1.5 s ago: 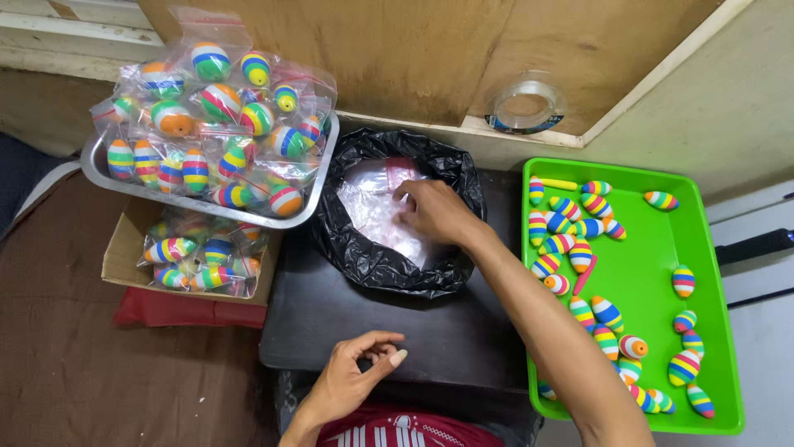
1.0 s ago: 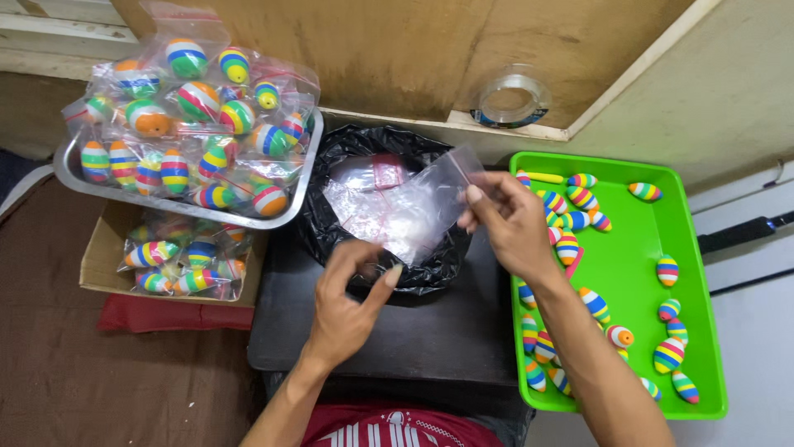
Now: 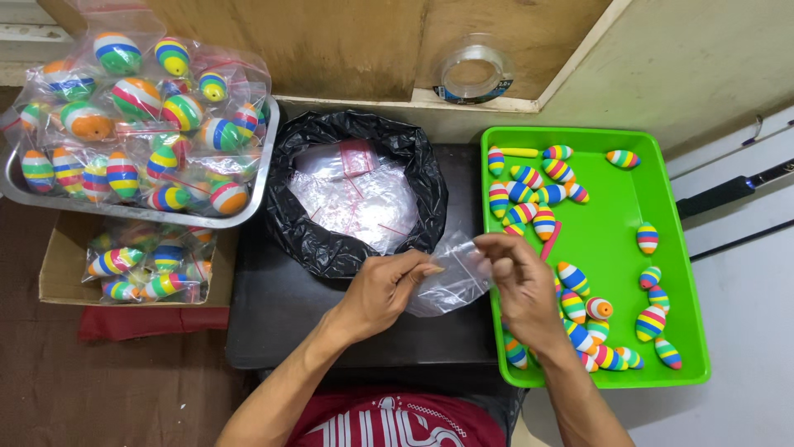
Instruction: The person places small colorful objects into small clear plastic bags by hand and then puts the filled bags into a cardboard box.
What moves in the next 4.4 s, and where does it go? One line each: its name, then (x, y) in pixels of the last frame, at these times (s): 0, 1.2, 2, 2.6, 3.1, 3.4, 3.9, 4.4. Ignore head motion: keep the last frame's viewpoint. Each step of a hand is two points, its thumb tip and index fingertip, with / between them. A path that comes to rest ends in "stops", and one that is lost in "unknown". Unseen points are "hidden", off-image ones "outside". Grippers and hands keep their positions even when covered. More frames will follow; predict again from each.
clear zip bag: (449, 276) (439, 277) (445, 269) (434, 227) (415, 223) (415, 225) (414, 229) (398, 232)
striped float with orange and yellow tips: (598, 308) (598, 308) (598, 308) (598, 308) (615, 278) (605, 256) (421, 225) (389, 236)
left hand: (433, 267)/(439, 284) (442, 310)/(449, 255) (448, 284)/(454, 246) (457, 253)/(436, 191) (441, 247)/(419, 184) (438, 251)/(422, 193) (435, 252)/(421, 193) (408, 261)/(397, 181)
right hand: (503, 264)/(478, 247) (442, 291)/(437, 281) (431, 313)/(434, 278) (597, 321)/(616, 292) (607, 295)/(624, 271) (605, 275)/(622, 252) (428, 242)/(439, 222) (421, 239)/(419, 236)

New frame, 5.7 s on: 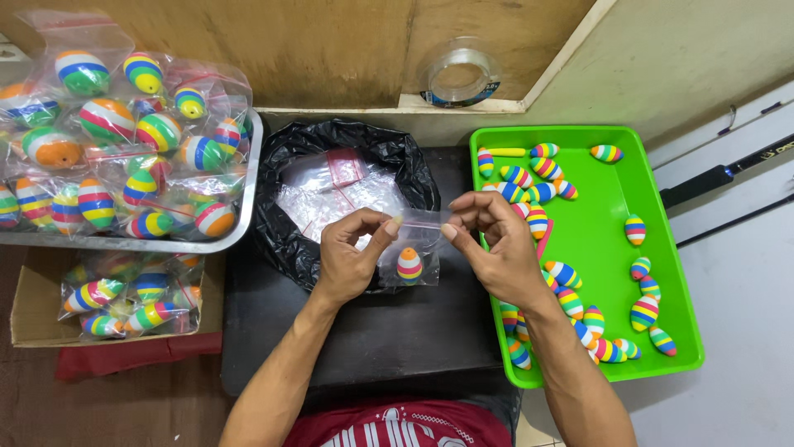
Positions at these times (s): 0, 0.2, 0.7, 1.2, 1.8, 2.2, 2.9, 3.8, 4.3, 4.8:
clear zip bag: (413, 248) (410, 250) (409, 256) (410, 256) (411, 256) (415, 252) (422, 242) (113, 296) (175, 285) (174, 287)
striped float with orange and yellow tips: (409, 263) (406, 265) (410, 267) (411, 269) (407, 271) (411, 268) (403, 263) (106, 302) (175, 288) (174, 291)
left hand: (398, 227)/(398, 231) (402, 230)/(400, 235) (401, 231)/(404, 233) (403, 232)/(406, 239) (396, 225)/(398, 234) (396, 223)/(397, 228) (432, 285)/(422, 251) (138, 295)/(93, 311) (176, 296)/(156, 279) (180, 312)/(162, 287)
right hand: (446, 233)/(452, 206) (435, 241)/(434, 221) (421, 241)/(420, 234) (413, 240)/(410, 237) (445, 249)/(445, 249) (449, 239)/(458, 245) (463, 236)/(461, 236) (522, 261)/(514, 238) (535, 266)/(527, 253) (561, 277)/(553, 265)

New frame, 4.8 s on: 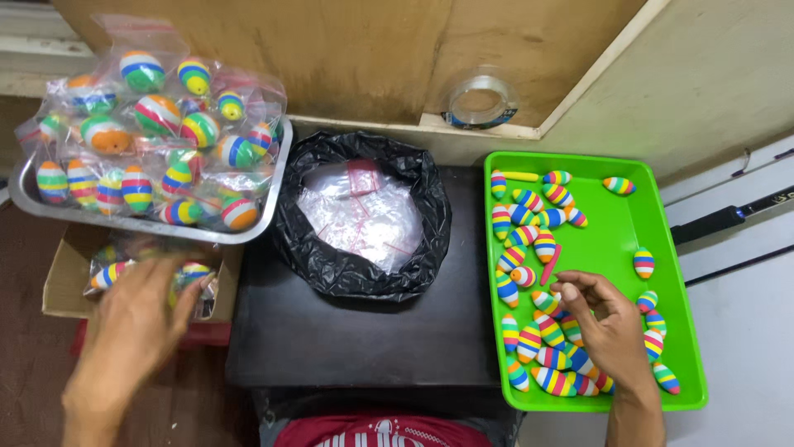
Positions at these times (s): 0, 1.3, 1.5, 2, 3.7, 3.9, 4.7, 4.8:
small clear zip bag: hidden (429, 268) (445, 298) (468, 310) (398, 322) (406, 324) (416, 326) (421, 332)
left hand: (202, 293)/(189, 267) (436, 295)/(443, 283) (431, 297)/(431, 284) (448, 312)/(447, 319) (413, 334)/(404, 295) (424, 332)/(414, 293) (429, 341)/(424, 306) (433, 341)/(431, 315)
right hand: (566, 296)/(559, 284) (460, 297)/(460, 291) (466, 301)/(461, 296) (496, 298)/(484, 318) unknown

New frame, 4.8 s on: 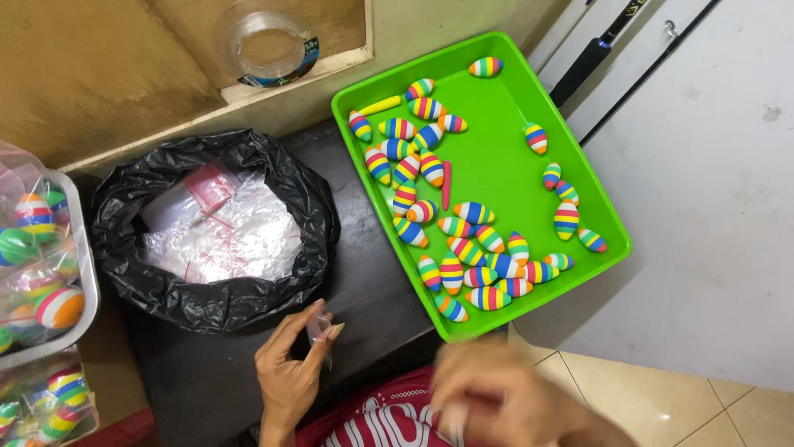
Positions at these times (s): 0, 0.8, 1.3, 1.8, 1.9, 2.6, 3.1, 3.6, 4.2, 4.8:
small clear zip bag: (320, 332) (302, 334) (278, 336) (308, 344) (311, 343) (305, 338) (306, 344) (287, 349) (286, 334) (279, 330)
striped float with wide blue band: (504, 264) (489, 253) (477, 179) (461, 158) stops
striped float with red band: (536, 138) (536, 138) (536, 138) (536, 138) (538, 140) (464, 170) (313, 319) (304, 305) (304, 323) (296, 327)
left hand: (337, 334)/(324, 309) (336, 343)/(311, 302) (301, 336)/(289, 310) (307, 336)/(319, 329) (303, 335)/(328, 335) (305, 337)/(334, 328) (313, 339)/(325, 298) (311, 325)/(326, 290) (311, 305)/(315, 276) (297, 302)/(302, 292)
right hand: (437, 423)/(436, 418) (481, 280)/(470, 251) (459, 201)/(465, 177) (560, 158)/(558, 144) (547, 157)/(545, 131) (473, 179)/(468, 163) (333, 325)/(308, 316) (307, 314)/(295, 307) (307, 327)/(301, 325) (312, 311)/(300, 303)

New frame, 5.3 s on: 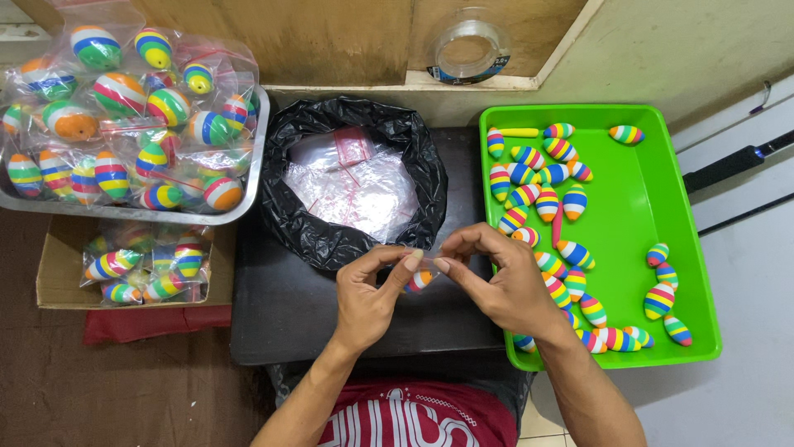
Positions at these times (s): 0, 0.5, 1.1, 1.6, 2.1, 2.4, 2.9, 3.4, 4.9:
small clear zip bag: (421, 274) (415, 293) (394, 299) (367, 303) (181, 273) (92, 252) (103, 244) (113, 237) (113, 237)
striped float with red band: (419, 281) (414, 297) (387, 307) (356, 312) (167, 287) (86, 271) (99, 252) (111, 236) (111, 236)
left hand: (418, 262)/(419, 257) (410, 282)/(417, 272) (382, 290)/(386, 274) (362, 324)/(359, 303) (176, 291)/(149, 283) (96, 262)/(69, 267) (108, 255)/(112, 259) (214, 257)/(209, 249) (437, 335)/(431, 312)
right hand: (442, 270)/(441, 252) (421, 282)/(423, 286) (410, 284)/(416, 294) (397, 298)/(403, 307) (372, 310)/(369, 286) (382, 307)/(375, 286) (376, 316)/(369, 304) (390, 328)/(383, 317) (439, 313)/(434, 316)

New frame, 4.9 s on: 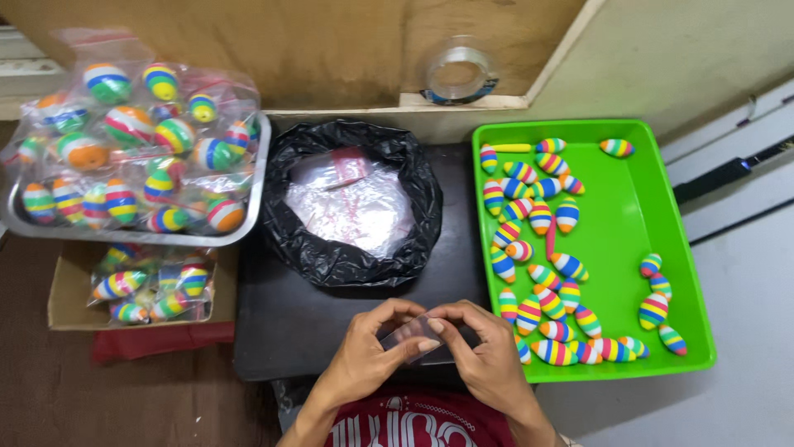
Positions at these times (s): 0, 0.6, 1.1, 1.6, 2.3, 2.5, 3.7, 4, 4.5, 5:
small clear zip bag: (416, 333) (448, 324) (448, 335) (457, 321) (450, 308) (449, 307) (464, 315) (458, 307) (458, 289) (459, 298)
small striped float with pink tip: (650, 264) (650, 264) (650, 264) (650, 264) (646, 265) (643, 259) (485, 288) (456, 311) (454, 296) (454, 304)
left hand: (433, 347)/(427, 325) (443, 322)/(452, 329) (442, 330)/(459, 331) (474, 338)/(474, 303) (454, 322)/(459, 299) (453, 312)/(461, 305) (471, 296)/(496, 308) (458, 290)/(482, 305) (466, 311)/(470, 294) (457, 296)/(460, 289)
right hand: (434, 326)/(430, 329) (502, 310)/(466, 301) (465, 347)/(465, 350) (483, 350)/(464, 322) (640, 269)/(664, 270) (646, 270)/(649, 255) (499, 301)/(502, 278) (480, 305)/(474, 292) (481, 298)/(477, 297) (479, 303)/(472, 289)

